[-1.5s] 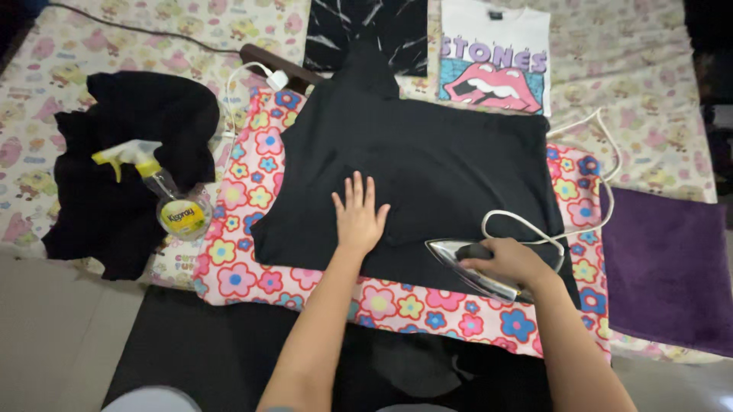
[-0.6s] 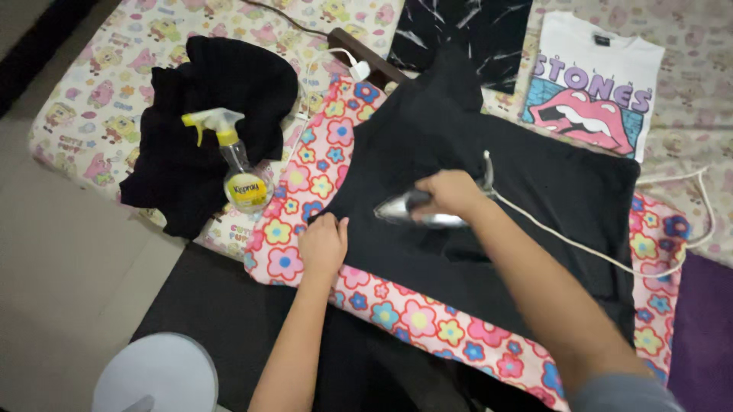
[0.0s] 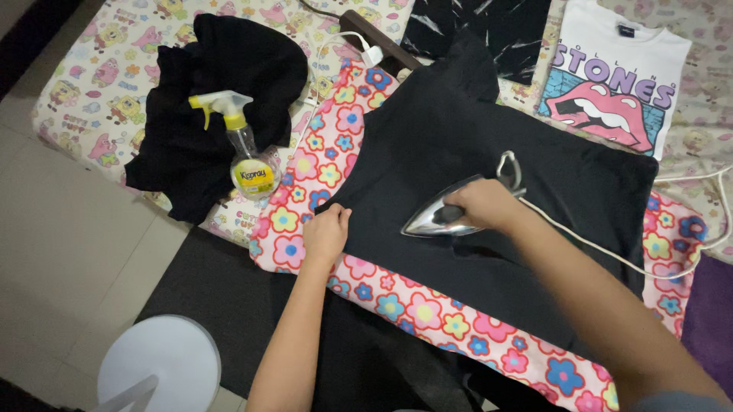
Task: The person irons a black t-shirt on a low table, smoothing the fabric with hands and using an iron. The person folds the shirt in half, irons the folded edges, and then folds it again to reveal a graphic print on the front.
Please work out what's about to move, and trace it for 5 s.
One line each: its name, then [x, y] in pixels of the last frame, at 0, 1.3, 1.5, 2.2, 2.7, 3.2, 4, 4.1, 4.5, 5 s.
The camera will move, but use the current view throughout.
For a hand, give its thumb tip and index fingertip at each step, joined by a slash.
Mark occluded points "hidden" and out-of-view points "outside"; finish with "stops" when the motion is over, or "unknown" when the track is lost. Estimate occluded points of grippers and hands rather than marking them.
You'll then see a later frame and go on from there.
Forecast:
plain black t-shirt: [493, 212] [496, 213] [496, 213] [496, 213] [497, 211] [507, 213] [490, 206] [490, 206] [487, 210] [488, 189]
clothes iron with white cord: [458, 213] [448, 189] [451, 186] [508, 204] [530, 208] [530, 208] [523, 202] [524, 200] [473, 226] [504, 139]
left hand: [348, 209]/[340, 215] [416, 245]/[390, 205] [417, 237]/[390, 203] [426, 207]/[408, 175] [417, 171]/[417, 160] [361, 240]/[368, 231] [390, 177]/[382, 147] [385, 143]/[375, 114] [375, 131]/[366, 130] [378, 112]/[367, 111]
right hand: [450, 227]/[446, 205] [424, 181]/[440, 167] [426, 180]/[443, 166] [480, 195]/[501, 178] [439, 210]/[458, 172] [437, 256]/[433, 246] [511, 192]/[541, 165] [505, 189]/[532, 177] [452, 232]/[473, 223] [481, 124]/[507, 121]

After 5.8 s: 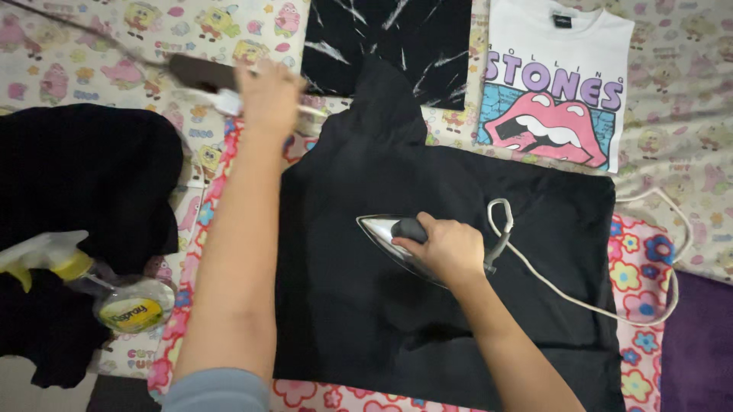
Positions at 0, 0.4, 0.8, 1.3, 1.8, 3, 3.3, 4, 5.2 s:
plain black t-shirt: [441, 269] [441, 269] [432, 271] [442, 264] [445, 260] [441, 297] [430, 280] stops
clothes iron with white cord: [424, 246] [425, 251] [391, 212] [394, 244] [367, 173] [312, 238] [425, 289] [482, 331] outside
dark brown power strip with white plugs: [223, 80] [205, 70] stops
left hand: [289, 94]/[295, 91] [303, 161]/[284, 160] [282, 181]/[270, 173] [339, 121]/[324, 121] [313, 116]/[301, 115] [241, 254]/[233, 236] [368, 287]/[350, 250] [370, 276]/[356, 239] [636, 384]/[638, 338]
right hand: [393, 242]/[423, 233] [394, 247]/[422, 237] [362, 211]/[391, 199] [365, 240]/[392, 228] [334, 161]/[365, 150] [278, 243]/[299, 218] [403, 296]/[426, 279] [464, 347]/[478, 320] outside

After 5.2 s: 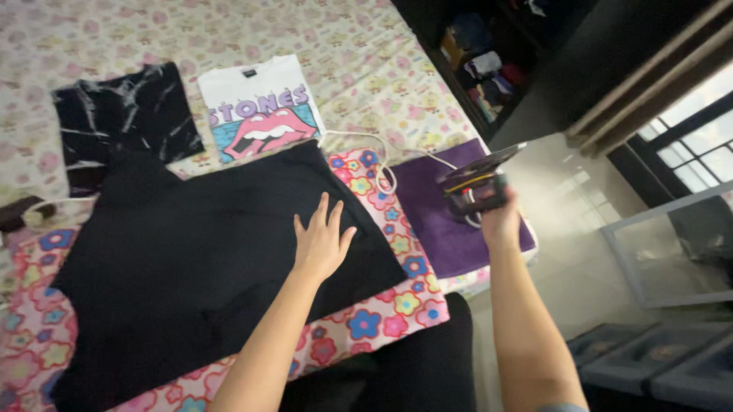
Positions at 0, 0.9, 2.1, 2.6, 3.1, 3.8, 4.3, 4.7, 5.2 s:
plain black t-shirt: [218, 257] [218, 257] [203, 275] [202, 278] [210, 291] [201, 287] [193, 277] [209, 284] [208, 284]
clothes iron with white cord: [479, 185] [464, 192] stops
left hand: [353, 229]/[338, 202] [108, 369]/[53, 378] outside/[35, 386] outside/[59, 398] [92, 373]/[75, 364] [278, 268]/[259, 242] [277, 264]/[258, 237] [278, 263]/[259, 237] [312, 249]/[299, 221]
right hand: [509, 185]/[494, 185] [427, 207]/[438, 197] [381, 260]/[379, 256] [381, 266]/[379, 263] [393, 238]/[394, 234] [322, 194]/[334, 194] [311, 180]/[319, 160] [327, 168]/[319, 165] [316, 167]/[309, 153]

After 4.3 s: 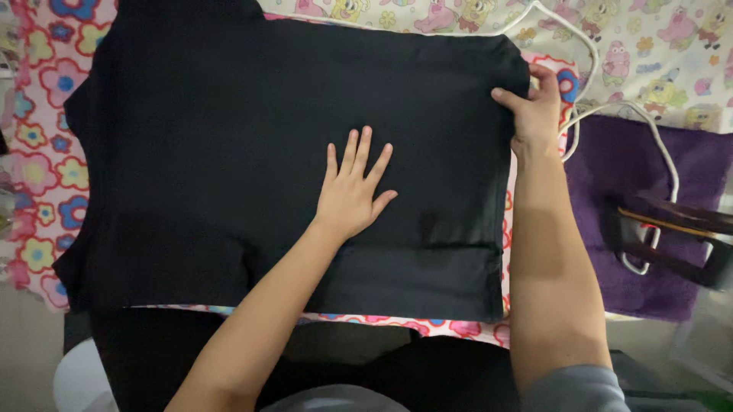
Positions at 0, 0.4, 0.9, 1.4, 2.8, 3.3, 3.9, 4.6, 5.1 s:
plain black t-shirt: [292, 166] [298, 166] [293, 159] [304, 177] stops
clothes iron with white cord: [670, 235] [670, 235] [670, 235] [670, 235] [670, 235] [670, 235] [670, 235] [446, 228] [382, 231]
left hand: [395, 194]/[389, 145] [397, 194]/[388, 145] [445, 198]/[449, 151] [486, 241]/[485, 181] [332, 106]/[329, 59] [355, 115]/[340, 64] [377, 219]/[369, 172] [270, 199]/[252, 159] [254, 201]/[227, 161]
right hand: [494, 91]/[523, 64] [515, 77]/[508, 66] [503, 66]/[510, 38] [475, 102]/[482, 78] [332, 104]/[357, 61] [472, 112]/[512, 81] [616, 247]/[646, 284] [426, 248]/[448, 216] [361, 246]/[376, 216]

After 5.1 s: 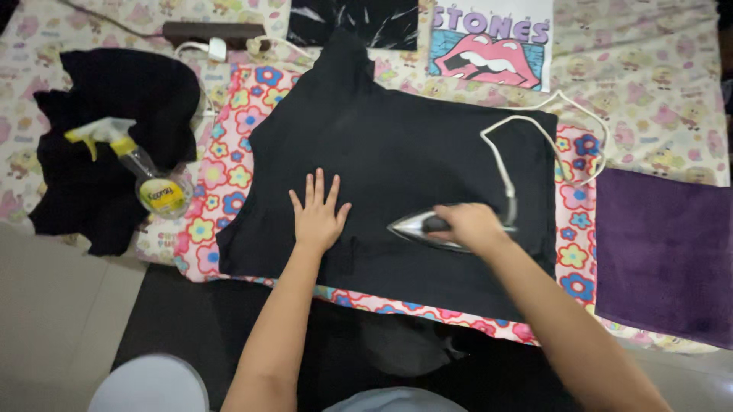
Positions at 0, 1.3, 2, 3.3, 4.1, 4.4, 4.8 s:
clothes iron with white cord: [444, 229] [416, 136] [464, 137] [537, 209] [553, 173] [624, 176] [626, 221]
left hand: [349, 205]/[335, 175] [370, 167]/[345, 141] [414, 127]/[395, 99] [477, 207]/[464, 168] [487, 210]/[475, 172] [538, 209]/[530, 165] [580, 236]/[579, 193]
right hand: [430, 236]/[439, 216] [396, 130]/[418, 121] [444, 122]/[469, 119] [514, 188]/[541, 191] [539, 146]/[565, 142] [633, 167]/[657, 166] [639, 239]/[652, 234]

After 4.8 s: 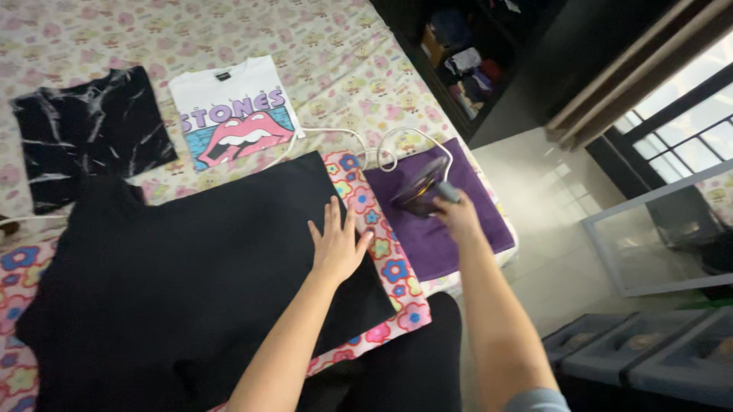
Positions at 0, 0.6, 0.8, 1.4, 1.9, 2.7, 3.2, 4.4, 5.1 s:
plain black t-shirt: [200, 292] [200, 292] [200, 292] [200, 292] [200, 292] [202, 276] [220, 321] [211, 315] [227, 307]
clothes iron with white cord: [426, 189] [442, 188] stops
left hand: [371, 234]/[350, 201] [319, 266]/[299, 238] [263, 284]/[239, 262] [81, 305]/[49, 303] [70, 294]/[51, 285] [43, 280]/[41, 278] [62, 361]/[51, 353] [145, 289]/[98, 277] [112, 284]/[70, 270]
right hand: [436, 199]/[443, 189] [445, 212]/[464, 210] [365, 233]/[373, 225] [297, 226]/[298, 199] [308, 185]/[310, 165] [330, 164]/[323, 159] [363, 229]/[353, 225] [130, 289]/[123, 270] [164, 264]/[166, 241]

